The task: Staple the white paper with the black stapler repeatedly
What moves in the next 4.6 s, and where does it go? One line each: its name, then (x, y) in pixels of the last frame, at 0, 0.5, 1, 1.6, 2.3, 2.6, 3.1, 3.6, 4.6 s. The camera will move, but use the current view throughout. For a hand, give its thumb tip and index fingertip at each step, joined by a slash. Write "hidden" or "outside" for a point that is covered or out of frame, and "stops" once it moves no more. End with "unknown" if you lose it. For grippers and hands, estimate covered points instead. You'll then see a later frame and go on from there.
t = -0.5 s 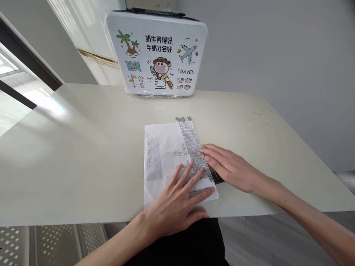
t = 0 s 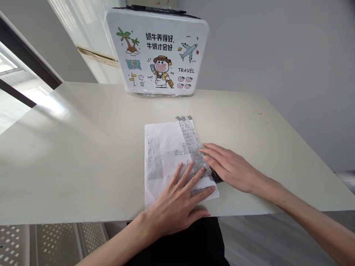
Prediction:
white paper with staple rows: (175, 159) (175, 159) (175, 159) (173, 162) (219, 171) (243, 151) (247, 149) stops
black stapler: (221, 174) (220, 174) (233, 171) (231, 174) (280, 160) (278, 152) (218, 136) (188, 135) (188, 136)
right hand: (206, 159)/(199, 151) (205, 159)/(198, 151) (203, 159)/(195, 147) (235, 180)/(228, 170) (283, 168)/(286, 156) (281, 159)/(285, 148) (218, 139)/(218, 133) (199, 125)/(189, 127) (189, 139)/(189, 134)

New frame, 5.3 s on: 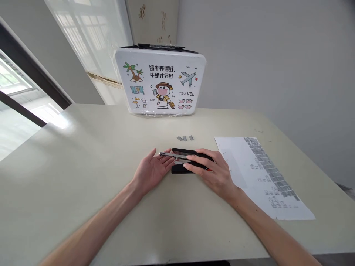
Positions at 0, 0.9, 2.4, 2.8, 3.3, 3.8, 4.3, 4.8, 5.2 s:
black stapler: (191, 161) (198, 155) (165, 131) (156, 135) stops
strip of staples: hidden hidden (169, 164) (167, 164) (170, 164) (274, 146) (281, 152) (291, 160) (291, 160)
left hand: (159, 149)/(172, 150) (169, 154)/(175, 151) (169, 164)/(175, 157) (166, 160)/(174, 155) (164, 151)/(175, 152) (165, 151)/(172, 151) (168, 154)/(172, 153) (169, 155)/(172, 156) (169, 154)/(173, 157)
right hand: (198, 166)/(184, 166) (206, 159)/(191, 157) (164, 136)/(165, 126) (156, 138)/(154, 128) (174, 161)/(174, 163) (276, 147)/(276, 148) (278, 154)/(281, 152) (238, 165)/(233, 149) (237, 160)/(234, 145)

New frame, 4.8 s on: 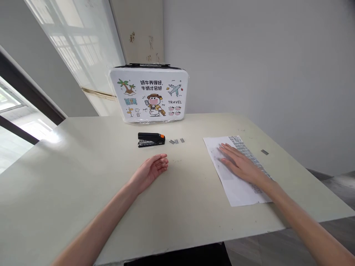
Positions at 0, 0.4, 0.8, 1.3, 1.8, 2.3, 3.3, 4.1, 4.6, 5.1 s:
white paper with staple rows: (239, 167) (239, 167) (228, 174) (183, 192) (160, 192) stops
black stapler: (151, 139) (151, 139) (151, 139) (151, 139) (151, 139) (151, 139) (151, 139) (151, 139) (161, 136) (217, 164)
left hand: (162, 156)/(165, 157) (162, 156)/(166, 158) (164, 158)/(170, 161) (169, 182)/(175, 163) (134, 147)/(138, 147) (133, 146)/(135, 147) (134, 147)/(136, 149) (144, 138)/(140, 132) (156, 133)/(153, 129) (215, 165)/(211, 159)
right hand: (224, 161)/(219, 148) (223, 157)/(219, 144) (213, 164)/(212, 149) (184, 162)/(180, 151) (216, 143)/(212, 144) (215, 146)/(211, 148) (215, 146)/(210, 148) (215, 146)/(210, 147) (215, 145)/(210, 147) (219, 141)/(215, 142)

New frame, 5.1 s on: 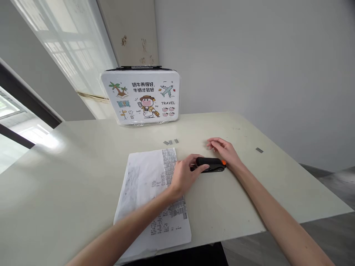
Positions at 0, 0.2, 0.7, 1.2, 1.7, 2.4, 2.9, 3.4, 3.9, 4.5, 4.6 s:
white paper with staple rows: (153, 194) (153, 194) (153, 194) (153, 194) (153, 194) (153, 194) (153, 194) (153, 194) (153, 194) (150, 203) (152, 200)
black stapler: (209, 165) (209, 165) (207, 165) (207, 165) (207, 165) (208, 165) (208, 165) (207, 166) (206, 166) (207, 183) (208, 185)
strip of staples: (166, 143) (166, 143) (166, 143) (166, 143) (175, 152) (184, 167) hidden hidden hidden hidden hidden
left hand: (207, 165)/(203, 159) (199, 172)/(195, 157) (196, 169)/(193, 168) (167, 144)/(168, 141) (172, 150)/(175, 153) (187, 167)/(187, 167) (184, 171)/(185, 168) (196, 170)/(192, 164) (185, 174)/(183, 168) (139, 254)/(171, 228) (139, 251)/(177, 229)
right hand: (212, 141)/(208, 143) (209, 143)/(205, 145) (211, 144)/(204, 149) (214, 140)/(205, 148) (213, 141)/(205, 149) (212, 141)/(205, 149) (218, 138)/(210, 144) (226, 135)/(214, 141) (211, 145)/(206, 150) (205, 186)/(200, 180) (206, 189)/(200, 182)

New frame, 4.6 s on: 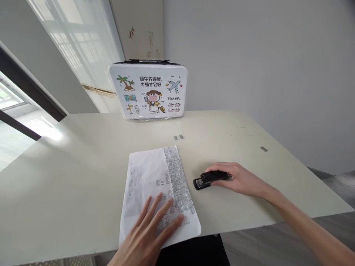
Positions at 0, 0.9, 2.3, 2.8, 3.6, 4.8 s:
white paper with staple rows: (158, 191) (174, 177) (172, 178) (172, 178) (187, 191) (241, 160)
black stapler: (213, 179) (222, 188) (225, 184) (218, 191) (260, 180) (193, 154)
left hand: (146, 237)/(183, 218) (173, 215)/(205, 205) (173, 215)/(205, 206) (168, 218)/(200, 207) (168, 229)/(176, 193) (154, 144)/(156, 146)
right hand: (211, 182)/(205, 176) (218, 189)/(209, 183) (194, 177)/(189, 166) (205, 173)/(195, 162) (257, 183)/(260, 176) (190, 157)/(192, 155)

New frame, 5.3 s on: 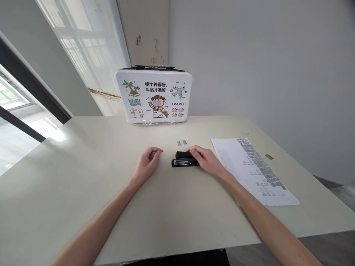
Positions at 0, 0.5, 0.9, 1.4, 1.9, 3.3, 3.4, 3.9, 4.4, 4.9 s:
black stapler: (186, 159) (188, 159) (188, 159) (185, 158) (182, 161) (163, 141) stops
strip of staples: hidden hidden hidden hidden (162, 164) (158, 163) (159, 163) (163, 164) (233, 148) (272, 162)
left hand: (160, 151)/(162, 153) (158, 151)/(161, 152) (155, 149)/(157, 150) (154, 150)/(163, 150) (158, 153)/(166, 152) (151, 152)/(160, 148) (151, 152)/(161, 149) (154, 152)/(166, 150) (159, 153)/(169, 153) (161, 153)/(168, 154)
right hand: (190, 150)/(186, 155) (201, 146)/(195, 149) (199, 148)/(192, 150) (189, 161)/(183, 157) (187, 165)/(174, 166) (164, 145)/(159, 136) (162, 145)/(158, 137) (161, 165)/(165, 162) (236, 149)/(237, 151) (274, 162)/(276, 166)

